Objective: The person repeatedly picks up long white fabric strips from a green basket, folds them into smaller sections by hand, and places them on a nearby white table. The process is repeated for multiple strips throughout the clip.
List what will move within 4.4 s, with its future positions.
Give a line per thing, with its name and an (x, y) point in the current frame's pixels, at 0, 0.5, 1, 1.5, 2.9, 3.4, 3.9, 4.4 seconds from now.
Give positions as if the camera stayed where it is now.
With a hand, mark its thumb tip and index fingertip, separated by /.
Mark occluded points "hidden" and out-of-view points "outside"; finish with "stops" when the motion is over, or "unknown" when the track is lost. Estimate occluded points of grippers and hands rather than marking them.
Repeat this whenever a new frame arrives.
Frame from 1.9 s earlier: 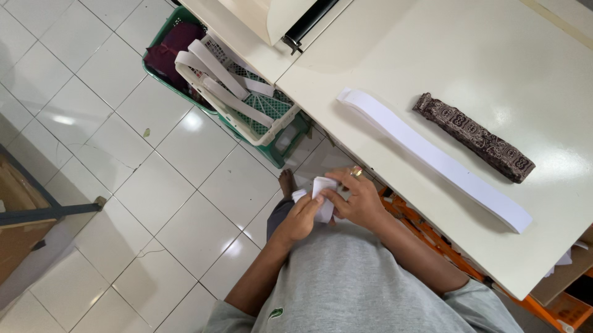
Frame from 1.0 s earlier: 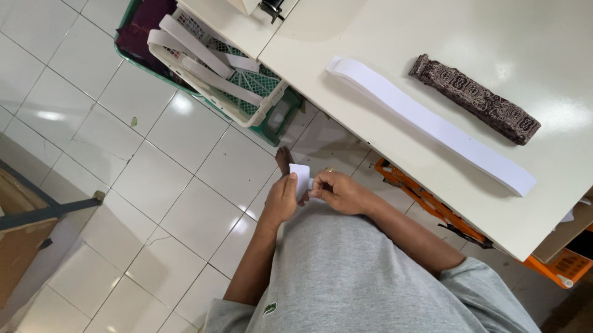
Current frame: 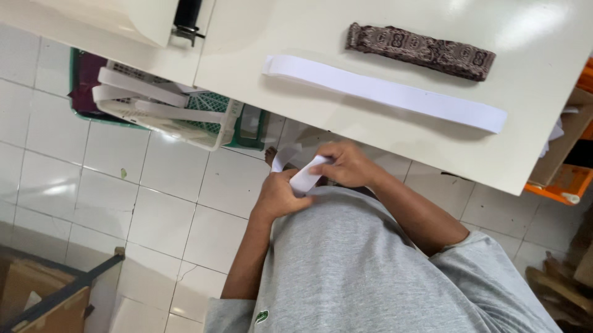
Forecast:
white fabric strip: (308, 176) (392, 98) (396, 70) (380, 89) stops
white fabric strip: (176, 113) (176, 113) (176, 113) (176, 113) (186, 119) (181, 120) (163, 142) (272, 158)
left hand: (310, 199)/(304, 180) (285, 112)/(285, 91) (299, 77)/(293, 41) (274, 86)/(243, 64) (183, 113)/(187, 124) (194, 122)/(193, 119) (198, 157)/(196, 137) (293, 195)/(290, 181)
right hand: (315, 172)/(317, 169) (498, 89)/(499, 90) (490, 77)/(514, 69) (411, 130)/(414, 126) (260, 118)/(259, 116) (264, 116)/(264, 116) (271, 115)/(280, 114) (274, 131)/(267, 120)

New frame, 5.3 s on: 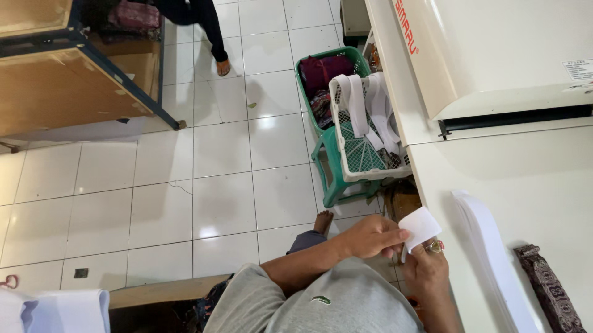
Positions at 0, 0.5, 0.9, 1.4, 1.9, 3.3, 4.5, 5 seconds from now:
white fabric strip: (419, 228) (401, 249) (411, 249) (426, 262) (434, 266) (448, 242) (382, 217) (388, 210)
left hand: (405, 232)/(397, 249) (401, 234)/(386, 253) (390, 241)/(388, 252) (413, 264)/(416, 272) (410, 270)/(400, 286) (406, 248)/(410, 251) (362, 223)/(364, 226) (376, 206)/(385, 215)
right hand: (412, 249)/(405, 236) (416, 254)/(402, 236) (424, 260)/(413, 237) (406, 274)/(412, 252) (440, 270)/(426, 267) (418, 251)/(423, 254) (374, 261)/(371, 260) (341, 251)/(355, 230)

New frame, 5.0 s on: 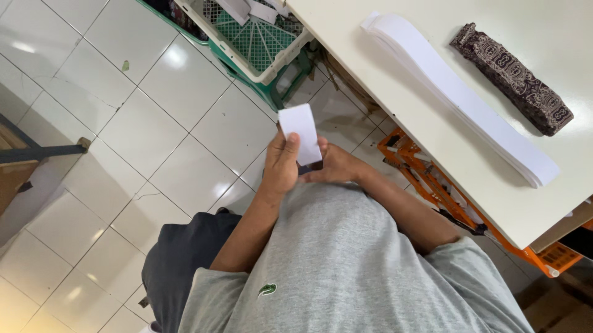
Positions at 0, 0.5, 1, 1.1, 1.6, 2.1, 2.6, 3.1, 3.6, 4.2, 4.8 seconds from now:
white fabric strip: (300, 134) (265, 140) (307, 135) (315, 144) (351, 145) (316, 149) (350, 150) (338, 156) (348, 154) (343, 163) (342, 138)
left hand: (291, 133)/(309, 129) (148, 127)/(158, 106) (170, 129)/(160, 138) (188, 127)/(155, 136) (337, 148)/(340, 158) (339, 157)/(346, 165) (343, 165)/(348, 172) (343, 167)/(346, 176) (347, 167)/(349, 175) (342, 159)/(339, 163) (346, 152)/(341, 147)
right hand: (307, 181)/(305, 148) (372, 179)/(375, 169) (422, 154)/(422, 152) (405, 153)/(403, 153) (341, 161)/(338, 143) (345, 162)/(339, 150) (356, 155)/(347, 154) (354, 157)/(345, 155) (361, 155)/(353, 152) (356, 157)/(348, 151) (352, 148)/(345, 148)

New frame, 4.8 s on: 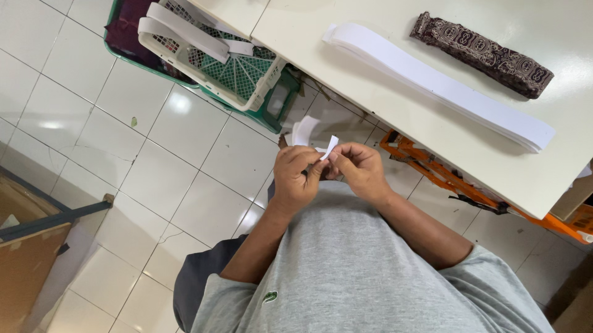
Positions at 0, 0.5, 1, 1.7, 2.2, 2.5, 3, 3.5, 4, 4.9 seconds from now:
white fabric strip: (322, 148) (325, 152) (323, 156) (289, 147) (322, 157) (364, 132) (444, 74) (430, 83) (462, 105) (462, 105)
white fabric strip: (189, 32) (189, 32) (189, 32) (189, 32) (189, 32) (189, 32) (189, 32) (189, 32) (189, 32) (155, 36)
bunch of white fabric strips: (158, 29) (158, 29) (158, 29) (158, 29) (158, 29) (158, 29) (158, 29) (158, 29) (158, 29) (140, 43)
left hand: (327, 160)/(321, 156) (326, 159)/(323, 162) (326, 157)/(323, 159) (294, 152)/(291, 155) (324, 146)/(321, 145) (375, 145)/(361, 116) (358, 33)/(361, 11) (362, 60)/(367, 3) (251, 111)/(239, 105) (189, 44)/(180, 72)
right hand: (335, 155)/(329, 156) (333, 160)/(335, 165) (335, 167)/(335, 171) (362, 123)/(361, 117) (320, 161)/(323, 155) (410, 101)/(417, 94) outside (546, 83)/(569, 80) (317, 87)/(317, 85) (308, 79)/(307, 78)

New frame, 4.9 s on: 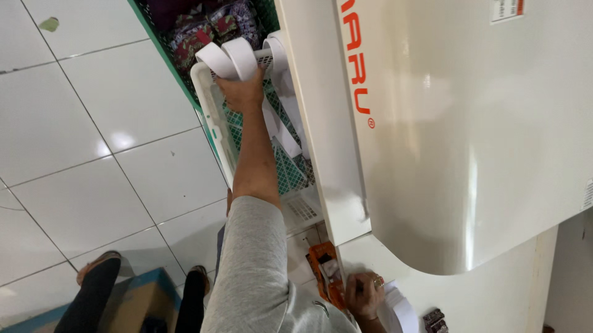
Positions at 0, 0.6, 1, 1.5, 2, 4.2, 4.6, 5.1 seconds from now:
white fabric strip: (244, 63) (248, 84) (236, 129) (241, 244) outside outside outside outside
bunch of white fabric strips: (218, 61) (216, 88) (241, 193) (286, 321) outside outside outside outside
left hand: (262, 67)/(218, 75) (268, 101)/(249, 93) (267, 158)/(254, 146) (270, 251)/(251, 235) outside (287, 267)/(283, 245) (277, 295)/(270, 276) outside
right hand: (353, 274)/(355, 278) (361, 270)/(363, 275) (363, 267)/(366, 272) (367, 269)/(370, 275) (365, 310)/(381, 287) outside outside outside

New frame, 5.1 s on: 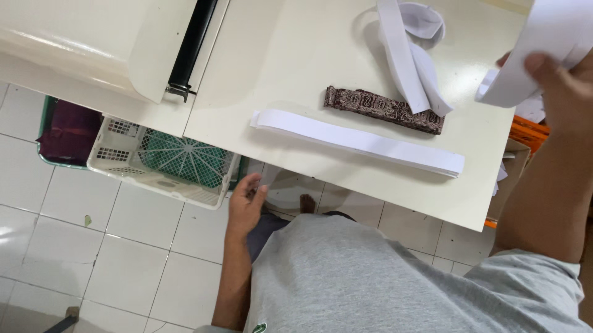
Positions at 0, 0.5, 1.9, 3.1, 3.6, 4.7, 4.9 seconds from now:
white fabric strip: (537, 51) (233, 208) (289, 218) (313, 207) (294, 207) (277, 225) (260, 227)
left hand: (265, 190)/(261, 177) (229, 216)/(244, 178) (292, 224)/(303, 227) (302, 226)/(317, 231) (295, 222)/(307, 217) (276, 246)/(276, 217) (271, 239)/(278, 227)
right hand: (517, 67)/(513, 58) (292, 221)/(290, 212) (298, 217)/(291, 212) (322, 170)/(320, 183) (305, 211)/(293, 200) (278, 214)/(273, 202) (263, 228)/(261, 211)

